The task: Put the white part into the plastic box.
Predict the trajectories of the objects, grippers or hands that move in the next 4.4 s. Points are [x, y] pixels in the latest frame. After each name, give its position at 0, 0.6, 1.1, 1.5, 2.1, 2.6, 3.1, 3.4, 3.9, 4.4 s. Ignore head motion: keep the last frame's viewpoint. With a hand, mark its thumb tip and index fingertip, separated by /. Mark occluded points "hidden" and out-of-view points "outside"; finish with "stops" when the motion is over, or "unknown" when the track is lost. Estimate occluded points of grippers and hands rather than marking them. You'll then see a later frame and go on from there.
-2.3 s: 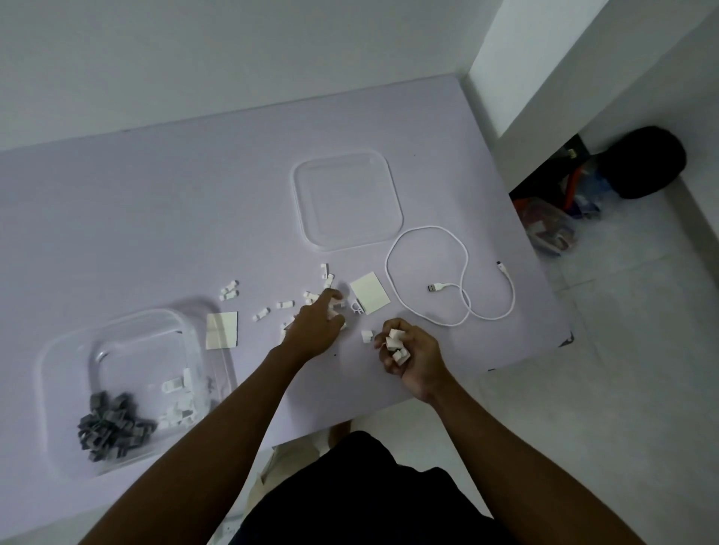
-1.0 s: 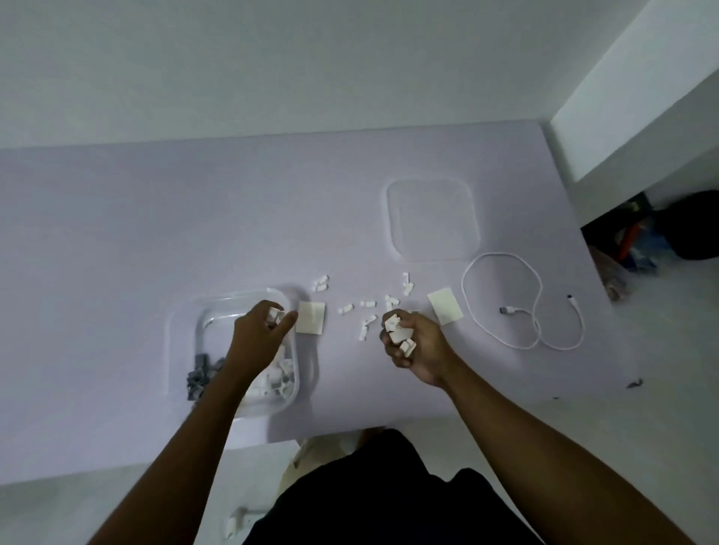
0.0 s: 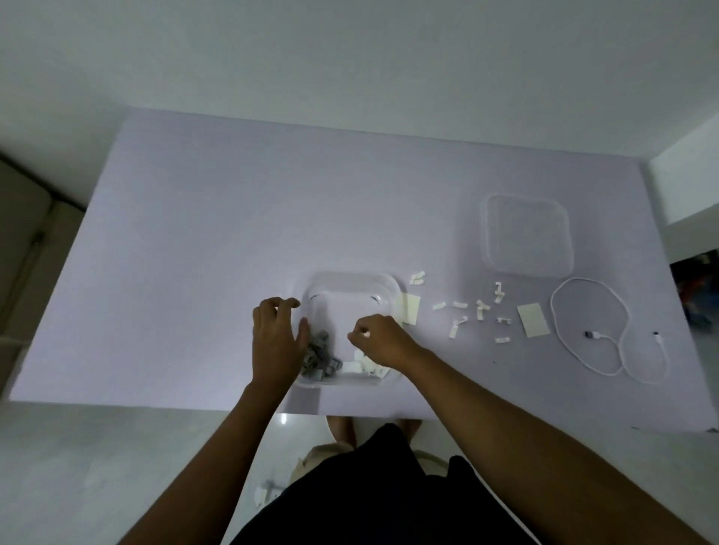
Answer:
handful of small white clips: [491, 302] [491, 302] [491, 302] [491, 302] [479, 305] [477, 306] [500, 292] [519, 297] [518, 307] [506, 307]
few small white clips: [417, 278] [417, 278] [417, 278] [417, 278] [435, 286] [451, 293] [436, 301] stops
left hand: [306, 322]/[293, 306] [289, 325]/[289, 319] [319, 294]/[302, 277] [436, 283]/[434, 267] [432, 280]/[435, 269] [450, 290]/[456, 286] [449, 307]/[434, 294] [446, 311]/[437, 297] [445, 303]/[436, 301] [441, 299]/[438, 306]
right hand: [351, 337]/[358, 347] [354, 354]/[354, 333] [377, 326]/[371, 319] [475, 322]/[485, 298] [477, 317]/[473, 292] [484, 309]/[477, 303] [504, 287]/[508, 278] [532, 287]/[523, 285] [516, 285]/[516, 290] [490, 303]/[494, 305]

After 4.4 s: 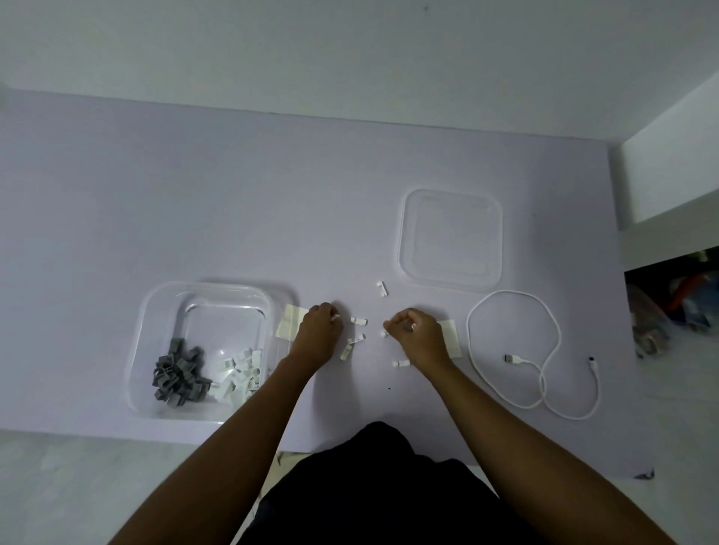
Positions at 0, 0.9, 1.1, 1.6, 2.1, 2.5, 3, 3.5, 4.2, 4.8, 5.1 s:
handful of small white clips: [411, 327] [404, 318] [412, 330] [393, 329] [403, 332] [361, 334] [407, 326] [415, 323] [396, 341] [405, 360] [410, 370]
few small white clips: [336, 317] [333, 328] [330, 325] [340, 330] [347, 329] [347, 337] [348, 346] [353, 334] [359, 318] [370, 322] hidden
left hand: [334, 317]/[332, 323] [329, 322]/[333, 325] [335, 317]/[334, 323] [336, 325]/[322, 329] [345, 331]/[340, 325] [325, 326]/[320, 336] [351, 343]/[334, 340] [350, 338]/[340, 335] [363, 321]/[351, 310] [372, 322]/[360, 317] [376, 327]/[367, 323]
right hand: [387, 323]/[393, 326] [404, 308]/[394, 314] [407, 301]/[406, 326] [379, 335]/[396, 327] [394, 307]/[390, 326] [354, 343]/[357, 331] [402, 316]/[405, 321] [411, 305]/[404, 317] [385, 343]/[393, 341] [419, 343]/[421, 359] [394, 371]/[396, 356]

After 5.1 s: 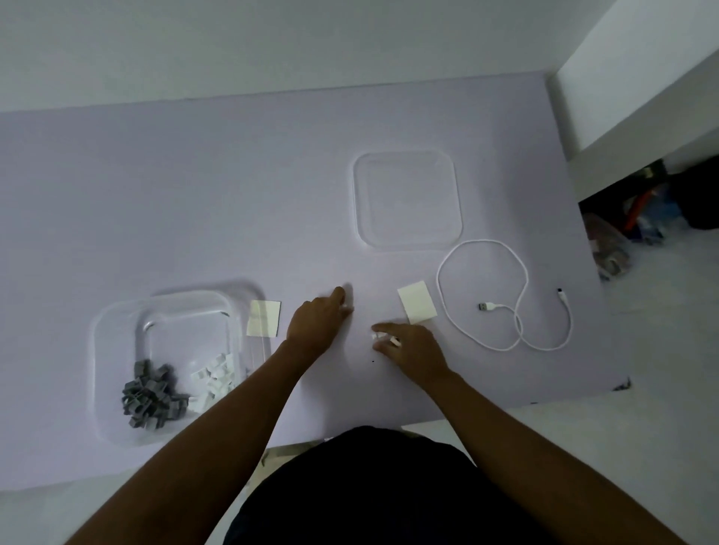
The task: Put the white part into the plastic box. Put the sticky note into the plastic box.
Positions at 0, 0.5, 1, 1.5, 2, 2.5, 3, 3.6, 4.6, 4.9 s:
pale yellow sticky note: [263, 318] [263, 318] [263, 318] [263, 318] [263, 318] [263, 318] [278, 310] [296, 301] [275, 291] [171, 320]
pale yellow sticky note: [417, 302] [417, 302] [417, 302] [417, 302] [417, 302] [417, 302] [417, 302] [405, 287] [327, 292] [227, 306]
handful of small white clips: [390, 339] [364, 319] [204, 321] [188, 340] [171, 336] [167, 328] stops
left hand: [347, 304]/[337, 302] [312, 295]/[300, 298] [156, 326]/[149, 327] [145, 326]/[145, 317] [88, 313]/[112, 317] [98, 307]/[124, 311] [241, 293]/[247, 277] [340, 326]/[327, 301] [273, 282]/[279, 297] [172, 318]/[176, 327]
right hand: [373, 344]/[373, 329] [353, 306]/[352, 314] [190, 299]/[185, 312] [169, 321]/[165, 333] [161, 322]/[156, 330] [185, 332]/[176, 312] [313, 303]/[309, 291] [392, 327]/[400, 301] [339, 285]/[337, 288] [238, 307]/[241, 306]

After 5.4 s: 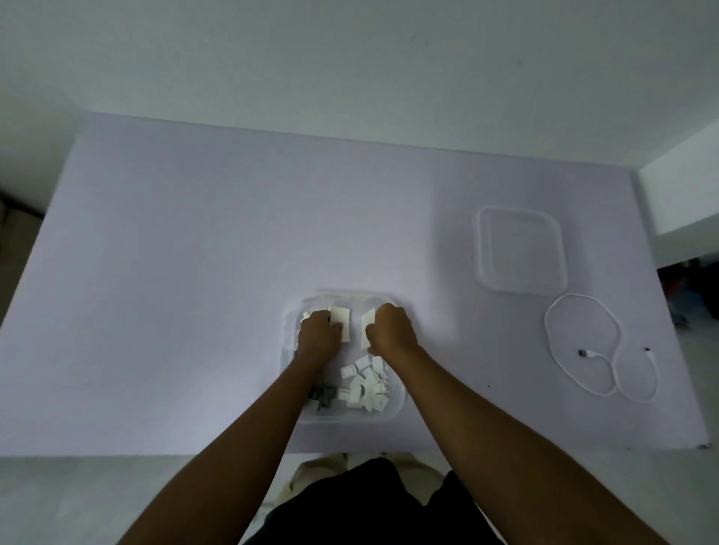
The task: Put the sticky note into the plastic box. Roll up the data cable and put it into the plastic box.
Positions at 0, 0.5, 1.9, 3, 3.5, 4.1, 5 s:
white data cable: [597, 347] [597, 347] [618, 349] outside outside outside outside
left hand: [335, 324]/[330, 328] [343, 323]/[337, 319] [587, 346]/[577, 342] unknown
right hand: [377, 328]/[377, 334] [393, 318]/[389, 327] [633, 359]/[628, 376] outside unknown

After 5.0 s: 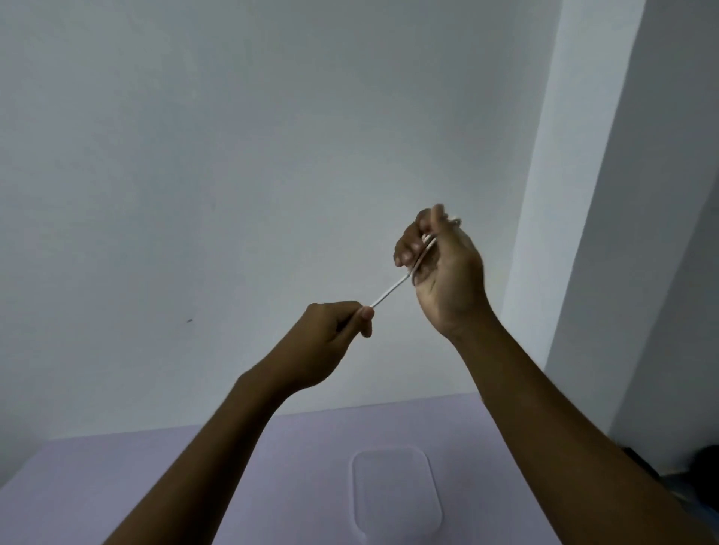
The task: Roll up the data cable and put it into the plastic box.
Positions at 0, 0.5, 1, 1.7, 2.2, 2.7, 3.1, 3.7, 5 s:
white data cable: [410, 272] [383, 314] [415, 314] [362, 336] [257, 399] [195, 461] [169, 470] [165, 525] outside
left hand: [371, 307]/[366, 338] [361, 285]/[367, 293] [391, 287]/[408, 291] [343, 323]/[351, 329] [239, 389]/[252, 389] [172, 447]/[186, 443] [161, 465]/[174, 453] [162, 522]/[157, 510] [219, 542]/[224, 534]
right hand: [432, 209]/[424, 238] [380, 301]/[400, 333] [415, 288]/[435, 314] [361, 325]/[361, 342] [265, 386]/[263, 394] [200, 444]/[199, 455] [175, 453]/[173, 461] [173, 516]/[176, 517] [264, 543]/[263, 536]

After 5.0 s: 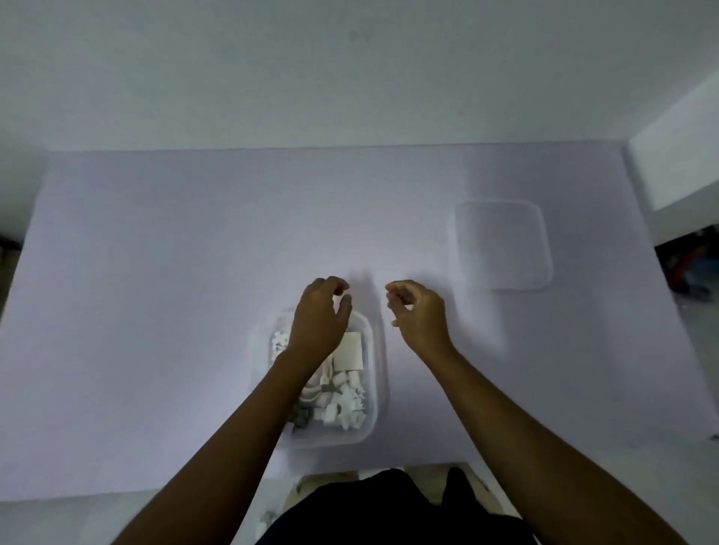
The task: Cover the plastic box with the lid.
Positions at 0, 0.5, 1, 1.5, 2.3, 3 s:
clear plastic box: [317, 378] [317, 378] [317, 378] [317, 378] [316, 378] [419, 262]
clear plastic lid: [502, 245] [502, 245] [499, 248] [429, 291] [315, 374] [419, 258]
white data cable: [316, 382] [316, 382] [316, 382] [316, 382] [316, 382] [409, 268]
pale yellow sticky note: [322, 343] [322, 343] [322, 343] [322, 343] [322, 343] [415, 243]
pale yellow sticky note: [348, 351] [348, 351] [348, 351] [348, 351] [348, 351] [439, 250]
handful of white square parts: [346, 392] [346, 392] [346, 392] [346, 392] [346, 392] [436, 284]
handful of small white clips: [280, 343] [280, 343] [280, 343] [280, 343] [280, 343] [389, 241]
left hand: [345, 295]/[346, 286] [463, 241]/[443, 236] [465, 235]/[445, 238] [375, 272]/[353, 267] [262, 363]/[249, 364] [374, 242]/[361, 255]
right hand: [391, 296]/[387, 289] [526, 249]/[535, 238] [539, 244]/[551, 236] [476, 284]/[481, 279] [364, 358]/[370, 365] [472, 246]/[473, 261]

